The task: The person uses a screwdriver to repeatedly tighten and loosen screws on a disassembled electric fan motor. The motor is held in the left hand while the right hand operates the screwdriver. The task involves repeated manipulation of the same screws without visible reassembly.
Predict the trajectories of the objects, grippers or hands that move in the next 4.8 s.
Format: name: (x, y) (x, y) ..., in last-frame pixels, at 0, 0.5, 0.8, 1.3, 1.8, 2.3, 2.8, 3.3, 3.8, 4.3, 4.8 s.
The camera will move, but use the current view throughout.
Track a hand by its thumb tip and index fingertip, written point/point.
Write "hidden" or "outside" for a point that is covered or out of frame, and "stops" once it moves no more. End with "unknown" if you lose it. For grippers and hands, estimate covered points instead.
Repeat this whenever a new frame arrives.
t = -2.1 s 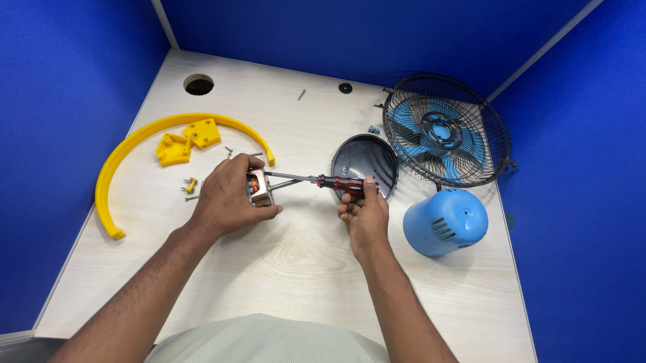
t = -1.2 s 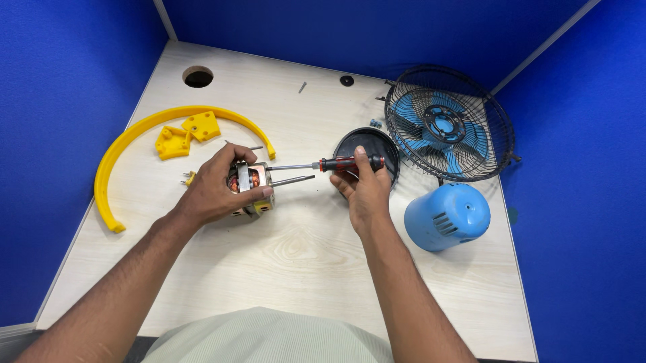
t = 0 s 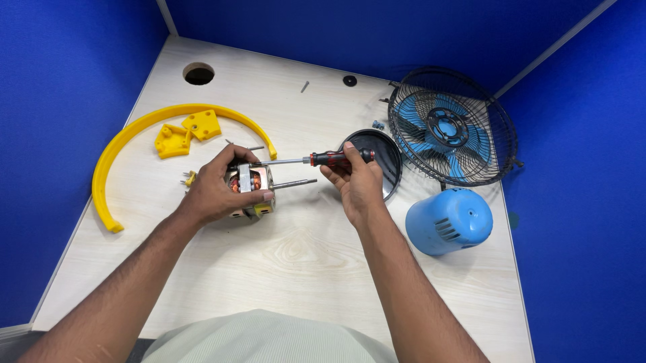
red and black screwdriver: (317, 159) (317, 159) (316, 161) (314, 160) (307, 163) stops
metal fan motor with shaft: (250, 187) (250, 188) (250, 189) (251, 190) (240, 191) (236, 189) stops
left hand: (273, 199)/(254, 163) (272, 199)/(255, 164) (273, 197)/(250, 156) (273, 198)/(252, 163) (284, 178)/(275, 149) (294, 180)/(284, 169) (289, 177)/(285, 169) (289, 169)/(285, 171) (286, 167)/(283, 171) stops
right hand: (349, 144)/(342, 155) (349, 144)/(342, 153) (350, 147)/(342, 157) (337, 157)/(354, 147) (349, 153)/(350, 150) (350, 159)/(357, 149) (357, 158)/(359, 152) (358, 163)/(354, 159) (352, 160)/(358, 155) stops

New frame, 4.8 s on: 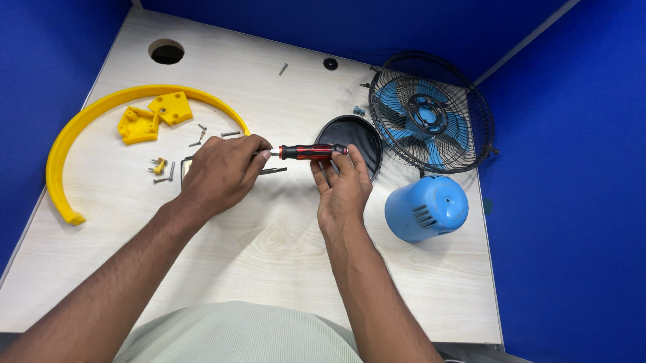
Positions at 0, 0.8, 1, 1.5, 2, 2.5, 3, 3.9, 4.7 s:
red and black screwdriver: (287, 152) (284, 150) (284, 149) (283, 147) (281, 146) (279, 149) (275, 153) (273, 151) (264, 144)
metal fan motor with shaft: (211, 176) (208, 176) (209, 176) (209, 175) (209, 175) (203, 176) (198, 174) (194, 172) (189, 173)
left hand: (267, 153)/(264, 157) (262, 153)/(262, 154) (263, 152)/(262, 156) (262, 151)/(261, 156) (259, 149)/(259, 156) (259, 150)/(256, 160) (260, 154)/(253, 164) (253, 154)/(247, 161) (254, 159)/(243, 166)
right hand: (337, 153)/(347, 144) (338, 148)/(344, 138) (340, 144)/(343, 140) (379, 151)/(338, 140) (344, 116)/(331, 119) (338, 128)/(315, 148) (314, 168)/(303, 144) (305, 134)/(300, 162) (300, 158)/(295, 139)

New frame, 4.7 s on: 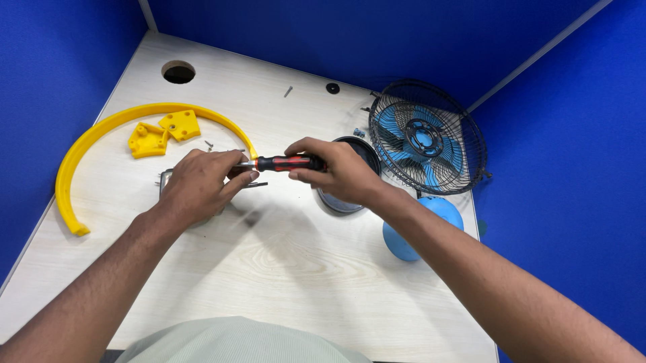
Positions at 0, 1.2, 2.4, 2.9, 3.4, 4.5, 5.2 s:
red and black screwdriver: (262, 163) (255, 162) (250, 163) (246, 161) stops
metal fan motor with shaft: (190, 191) (184, 193) (179, 195) stops
left hand: (253, 178)/(242, 185) (244, 174)/(235, 177) (237, 180)/(227, 180) (231, 169)/(222, 176) (228, 168)/(221, 176) (227, 171)/(216, 181) (226, 170)/(215, 178)
right hand: (296, 177)/(293, 159) (290, 165)/(284, 153) (293, 165)/(285, 153) (292, 153)/(284, 149) (287, 152)/(280, 154) (281, 168)/(275, 162) (282, 165)/(280, 151)

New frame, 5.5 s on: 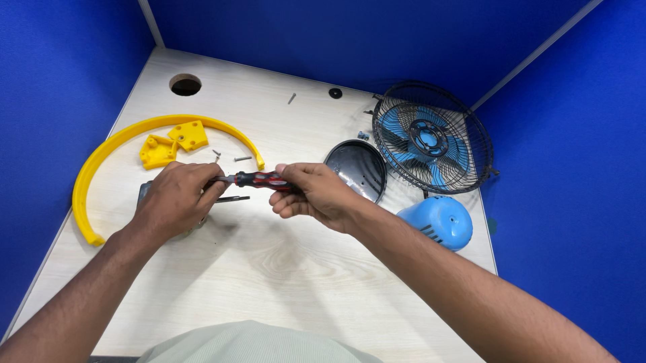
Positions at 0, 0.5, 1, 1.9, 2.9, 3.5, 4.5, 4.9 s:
left hand: (224, 182)/(214, 193) (223, 184)/(216, 193) (222, 184)/(213, 192) (175, 179)/(179, 182) (175, 174)/(177, 176) stops
right hand: (282, 166)/(271, 183) (275, 169)/(273, 187) (282, 172)/(283, 190) (279, 170)/(293, 153) (292, 168)/(297, 151) (290, 173)/(296, 156) (294, 163)/(294, 152) (288, 158)/(296, 149)

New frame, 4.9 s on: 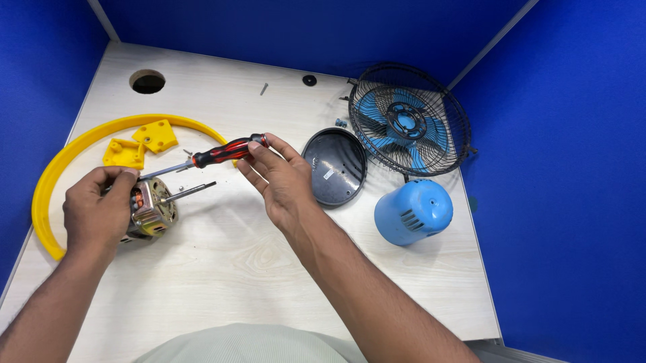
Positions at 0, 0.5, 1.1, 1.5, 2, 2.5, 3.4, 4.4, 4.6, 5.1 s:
red and black screwdriver: (201, 159) (202, 162) (216, 159) (219, 163) (216, 162) stops
left hand: (134, 172)/(133, 175) (130, 174)/(133, 176) (145, 170)/(148, 172) stops
right hand: (251, 147)/(260, 137) (255, 147)/(264, 136) (264, 144)/(271, 136) (264, 149)/(274, 143) (260, 151)/(271, 137) (259, 150)/(271, 135) (258, 141)/(268, 130) (261, 151)/(279, 137) (264, 147)/(271, 137) (257, 150)/(269, 135)

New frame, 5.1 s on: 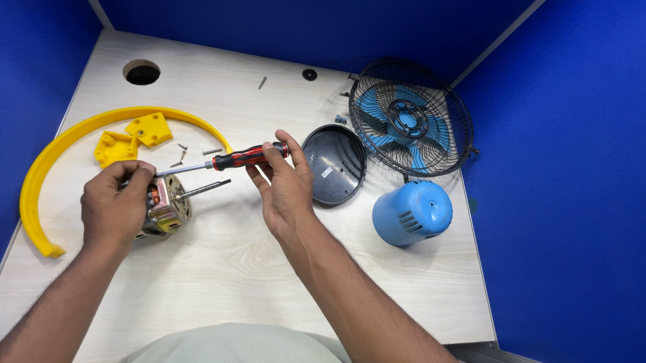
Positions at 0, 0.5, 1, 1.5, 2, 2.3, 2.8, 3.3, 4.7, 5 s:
right hand: (265, 149)/(276, 134) (268, 147)/(276, 138) (270, 146)/(274, 139) (272, 145)/(269, 144) (271, 152)/(282, 142) (261, 156)/(274, 146) (263, 159)/(275, 146) (269, 151)/(274, 148) (264, 152)/(271, 143) (261, 156)/(272, 140)

